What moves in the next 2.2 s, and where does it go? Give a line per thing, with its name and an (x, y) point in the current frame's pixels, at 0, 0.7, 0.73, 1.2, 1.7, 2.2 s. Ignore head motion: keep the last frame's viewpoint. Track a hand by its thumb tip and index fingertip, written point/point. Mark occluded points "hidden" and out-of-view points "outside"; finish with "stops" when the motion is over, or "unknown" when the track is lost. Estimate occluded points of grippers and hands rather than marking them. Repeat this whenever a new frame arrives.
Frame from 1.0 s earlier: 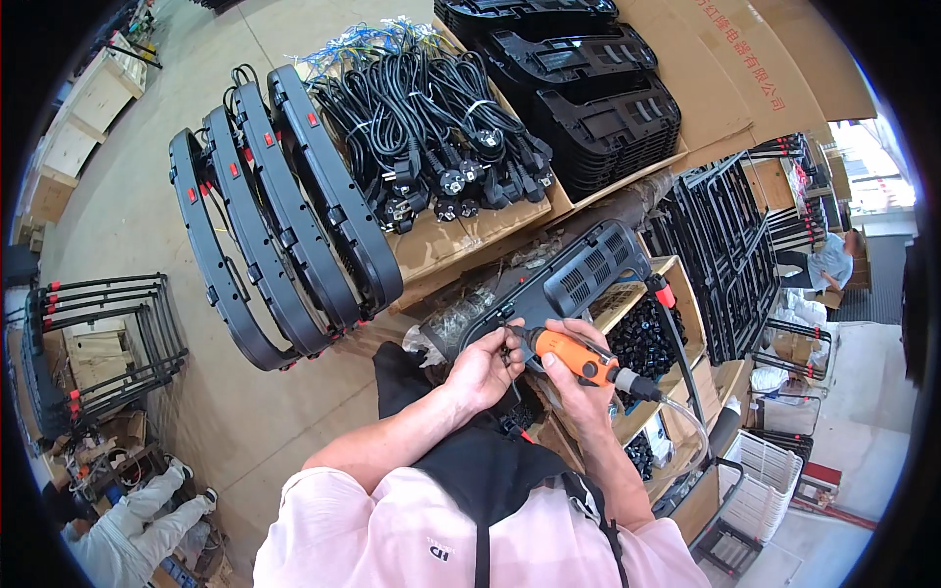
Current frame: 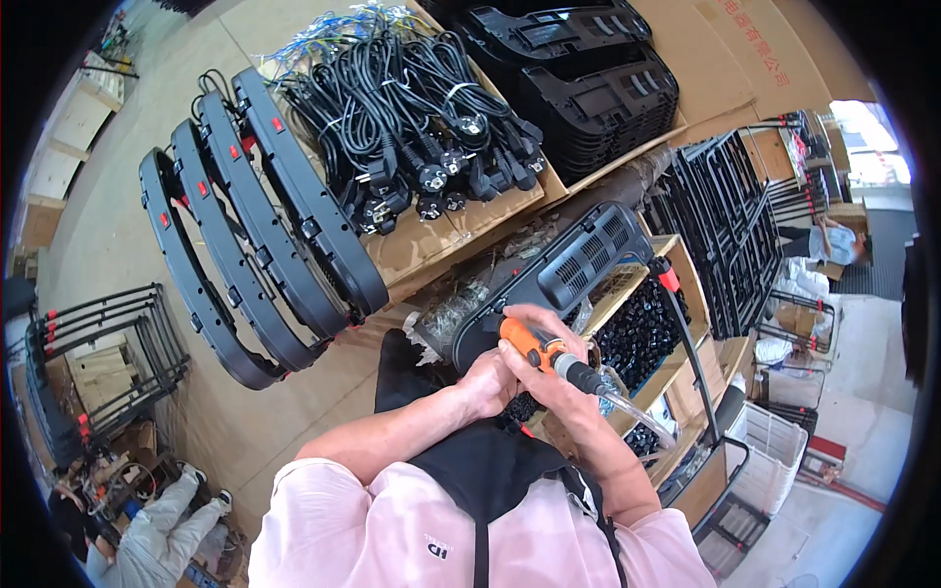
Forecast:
orange pneumatic screwdriver: (538, 348) (611, 538) (605, 544) (543, 489) (548, 433) (548, 433)
black tube frame with grey console and red clips: (556, 279) (556, 279) (556, 279) (536, 268) (520, 260) (534, 278)
left hand: (522, 344)/(540, 342) (611, 354)/(612, 354) (615, 357)/(615, 350) (553, 446)/(535, 432) (546, 437)/(519, 424) (556, 431)/(530, 421)
right hand: (509, 346)/(518, 313) (599, 536)/(612, 522) (593, 542)/(606, 528) (545, 484)/(539, 477) (517, 449)/(507, 453) (678, 366)/(684, 356)

